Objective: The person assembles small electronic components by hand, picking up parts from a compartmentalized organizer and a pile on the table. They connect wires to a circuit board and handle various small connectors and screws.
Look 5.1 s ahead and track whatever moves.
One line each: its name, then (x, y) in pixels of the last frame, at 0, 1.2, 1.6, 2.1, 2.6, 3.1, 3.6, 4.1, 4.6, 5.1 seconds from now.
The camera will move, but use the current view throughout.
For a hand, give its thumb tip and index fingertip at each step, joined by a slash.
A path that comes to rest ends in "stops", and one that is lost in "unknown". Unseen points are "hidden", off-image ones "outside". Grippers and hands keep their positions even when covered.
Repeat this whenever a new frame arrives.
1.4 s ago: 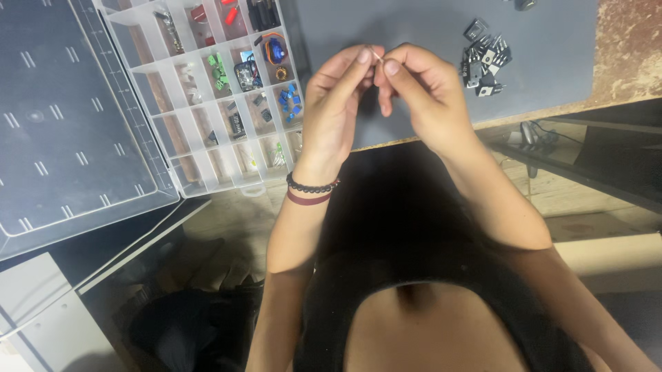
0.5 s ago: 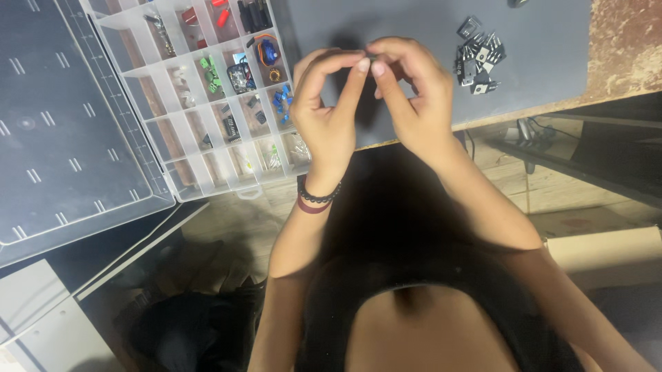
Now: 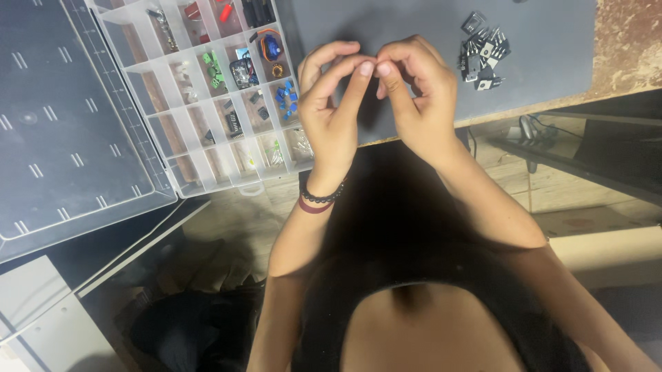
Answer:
small green LED with wire leads: (375, 65) (375, 63) (374, 67) (376, 75) (373, 82) (375, 90) (373, 87) (349, 88) hidden hidden
left hand: (366, 66)/(371, 63) (367, 66)/(376, 52) (366, 70)/(369, 62) (363, 74)/(369, 73) (366, 78)/(366, 83) (370, 89)/(372, 88) (364, 89)/(369, 86) (330, 93)/(339, 86) (243, 165)/(235, 160) (254, 153)/(256, 150)
right hand: (382, 60)/(377, 70) (381, 60)/(382, 67) (381, 65)/(381, 74) (389, 71)/(387, 80) (381, 79)/(381, 84) (380, 87)/(382, 95) (375, 88)/(381, 95) (367, 96)/(367, 88) (438, 30)/(446, 31) (476, 9)/(486, 10)

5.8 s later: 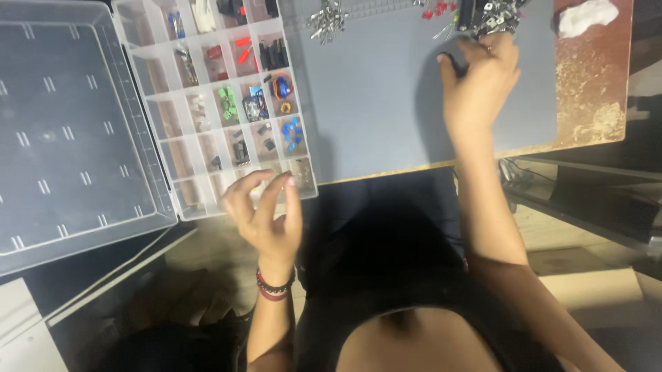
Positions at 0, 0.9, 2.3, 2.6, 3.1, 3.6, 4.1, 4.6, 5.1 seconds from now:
small LED with wire leads: hidden (393, 95) (362, 120) (369, 113) (371, 121) (379, 105) (369, 117) (285, 159) hidden
left hand: (286, 178)/(289, 178) (393, 103)/(394, 94) (354, 124)/(360, 122) (363, 107)/(369, 103) (368, 123)/(372, 113) (372, 103)/(377, 102) (364, 112)/(371, 113) (285, 162)/(282, 156) (269, 180)/(269, 180)
right hand: (444, 59)/(459, 41) (400, 83)/(399, 94) (368, 111)/(357, 117) (367, 112)/(364, 126) (372, 119)/(369, 133) (384, 104)/(377, 117) (379, 117)/(373, 118) (377, 108)/(382, 84) (394, 97)/(395, 94)

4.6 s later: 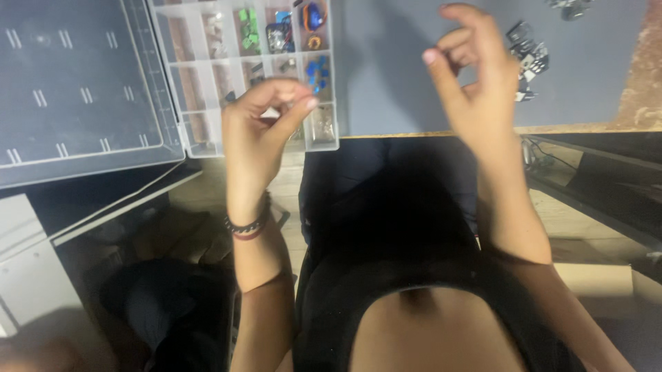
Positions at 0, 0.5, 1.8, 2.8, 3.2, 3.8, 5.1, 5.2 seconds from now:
small green LED with wire leads: hidden hidden (441, 39) (402, 56) (407, 60) (418, 51) (411, 60) (414, 64)
left hand: (314, 101)/(311, 93) (289, 124)/(289, 124) (422, 45)/(408, 28) (401, 65)/(401, 63) (404, 59)/(407, 56) (417, 64)/(421, 48) (412, 67)/(413, 51) (406, 66)/(410, 56)
right hand: (430, 49)/(444, 18) (446, 42)/(449, 38) (445, 38)/(447, 40) (410, 58)/(407, 59) (415, 61)/(404, 65) (425, 62)/(419, 67) (420, 70)/(409, 85) (415, 73)/(402, 96)

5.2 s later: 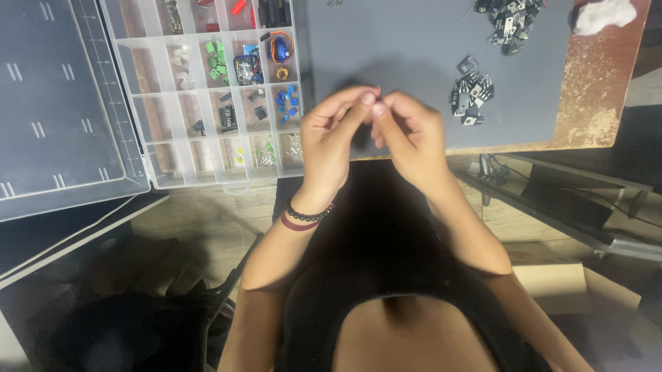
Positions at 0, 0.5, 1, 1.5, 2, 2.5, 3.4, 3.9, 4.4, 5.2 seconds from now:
small green LED with wire leads: (376, 95) (394, 93) (384, 102) (394, 100) (395, 99) (390, 95) (372, 117) (332, 141) (250, 157) hidden
left hand: (369, 96)/(372, 87) (374, 105)/(378, 91) (387, 109)/(370, 95) (391, 108)/(392, 99) (388, 108)/(390, 108) (378, 110)/(381, 109) (366, 124)/(369, 121) (329, 148)/(330, 144) (243, 167)/(242, 167) (378, 138)/(370, 144)
right hand: (377, 102)/(367, 123) (401, 88)/(398, 95) (384, 98)/(384, 87) (395, 90)/(395, 82) (400, 90)/(397, 87) (408, 86)/(390, 80) (376, 102)/(391, 87) (334, 136)/(341, 129) (368, 98)/(378, 98) (433, 74)/(438, 75)

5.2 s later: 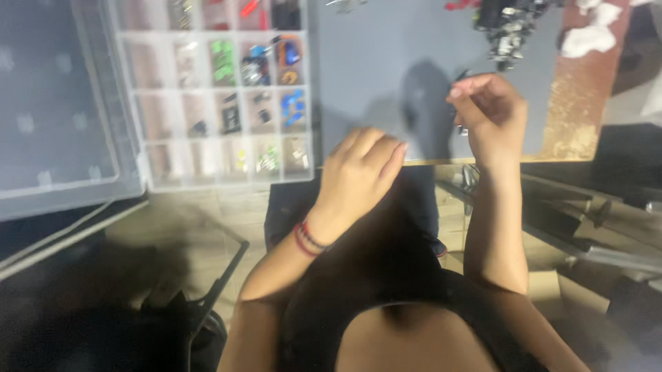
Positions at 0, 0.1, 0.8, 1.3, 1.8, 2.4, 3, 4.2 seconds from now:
left hand: (402, 146)/(392, 151) (423, 114)/(413, 119) (432, 96)/(437, 90) (431, 96)/(435, 93) (432, 98)/(436, 96) (431, 98)/(436, 98) (429, 98)/(434, 96) (420, 63)/(421, 56)
right hand: (452, 89)/(457, 90) (477, 75)/(477, 76) (486, 42)/(500, 9) (485, 41)/(497, 16) (480, 45)/(497, 43) (499, 43)/(499, 26) (500, 37)/(505, 34) (415, 74)/(413, 76)

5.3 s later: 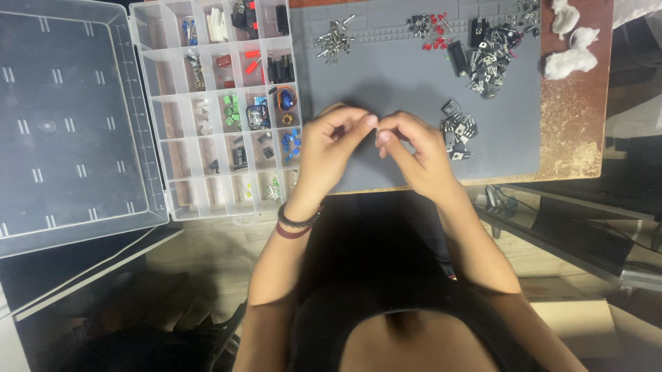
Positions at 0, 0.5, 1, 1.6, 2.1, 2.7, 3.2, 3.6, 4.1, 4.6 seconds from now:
small LED with thin metal legs: (378, 128) (393, 118) (386, 116) (387, 121) (383, 124) (376, 132) (371, 142) (383, 145) (381, 150) (377, 136)
left hand: (376, 118)/(375, 121) (389, 125)/(398, 111) (380, 112)/(382, 108) (377, 120)/(384, 111) (375, 118)/(387, 127) (371, 129)/(375, 120) (375, 147)/(359, 112) (379, 152)/(379, 138) (381, 153)/(381, 147) (373, 150)/(372, 144)
right hand: (383, 130)/(374, 140) (403, 119)/(387, 133) (398, 116)/(385, 127) (396, 120)/(386, 139) (388, 125)/(389, 144) (380, 134)/(372, 154) (371, 145)/(371, 129) (385, 135)/(386, 121) (379, 138)/(384, 122) (376, 137)/(378, 125)

